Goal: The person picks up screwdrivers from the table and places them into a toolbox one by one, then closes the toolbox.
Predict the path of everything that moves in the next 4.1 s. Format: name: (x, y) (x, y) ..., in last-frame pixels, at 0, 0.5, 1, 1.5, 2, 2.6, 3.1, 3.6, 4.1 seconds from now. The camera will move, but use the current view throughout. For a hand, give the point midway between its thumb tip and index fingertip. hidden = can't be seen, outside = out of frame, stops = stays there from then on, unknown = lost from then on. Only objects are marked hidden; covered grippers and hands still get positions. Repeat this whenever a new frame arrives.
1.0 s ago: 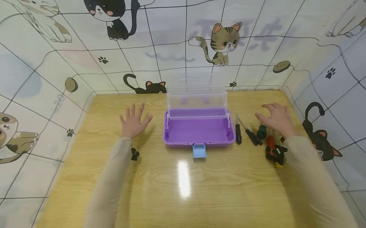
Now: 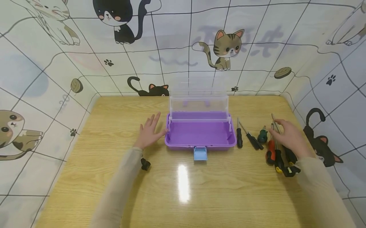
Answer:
long screwdriver with black and yellow handle: (285, 145) (285, 145) (285, 145) (284, 141) (284, 141) (284, 141) (287, 140) (290, 140) (291, 133)
left hand: (165, 121) (170, 126) (172, 128) (174, 129) stops
right hand: (274, 125) (283, 133) (288, 141) (289, 147) (289, 148) (291, 146) (296, 145) (299, 145) (300, 139)

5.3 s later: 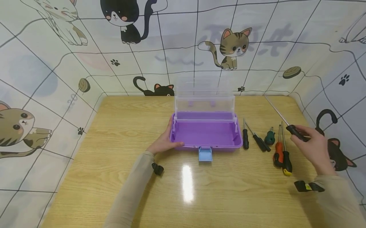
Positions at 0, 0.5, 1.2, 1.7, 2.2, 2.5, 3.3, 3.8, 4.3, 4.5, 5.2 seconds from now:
long screwdriver with black and yellow handle: (287, 124) (275, 123) (261, 122) (253, 122) (243, 122) (237, 123) (225, 130) (216, 136) (211, 136) (209, 135) (208, 135)
right hand: (297, 131) (286, 128) (272, 128) (264, 127) (254, 127) (248, 128) (237, 135) (229, 139) (224, 138) (222, 136) (221, 135)

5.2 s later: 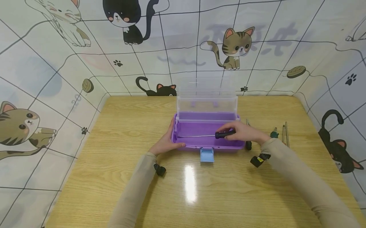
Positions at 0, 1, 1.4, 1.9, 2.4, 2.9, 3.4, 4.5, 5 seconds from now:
long screwdriver with black and yellow handle: (210, 136) (208, 142) (210, 145) stops
right hand: (223, 136) (220, 141) (221, 136) (229, 132) (237, 131) (249, 130) (263, 133) (290, 142) (295, 147)

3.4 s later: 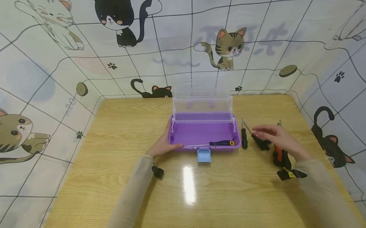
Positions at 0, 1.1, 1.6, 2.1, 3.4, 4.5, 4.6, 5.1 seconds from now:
long screwdriver with black and yellow handle: (284, 155) (284, 155) (284, 155) (284, 155) (285, 148) (284, 147) (284, 147) (288, 147)
right hand: (258, 131) (284, 139) (289, 144) (291, 151) (290, 155) (290, 156) (292, 156) (294, 155)

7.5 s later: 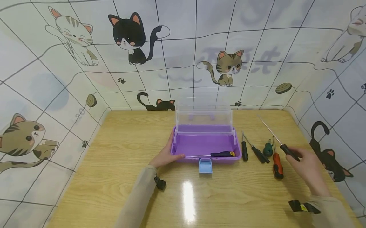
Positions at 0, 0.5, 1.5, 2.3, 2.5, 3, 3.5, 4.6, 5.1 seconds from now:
long screwdriver with black and yellow handle: (281, 144) (270, 141) (235, 142) (222, 143) (219, 144) (214, 144) (211, 145) (205, 149) (203, 146)
right hand: (290, 151) (279, 147) (248, 148) (235, 148) (233, 148) (229, 147) (225, 146) (217, 148) (219, 144)

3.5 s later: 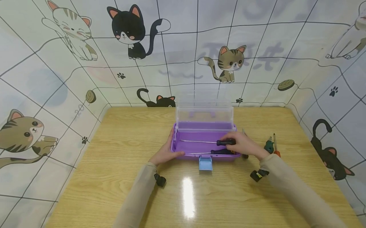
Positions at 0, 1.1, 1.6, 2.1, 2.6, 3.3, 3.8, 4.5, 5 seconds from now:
long screwdriver with black and yellow handle: (212, 142) (206, 146) (204, 144) stops
right hand: (226, 144) (218, 145) (220, 141) (225, 140) (230, 139) (251, 135) (260, 136) (272, 141) (277, 144)

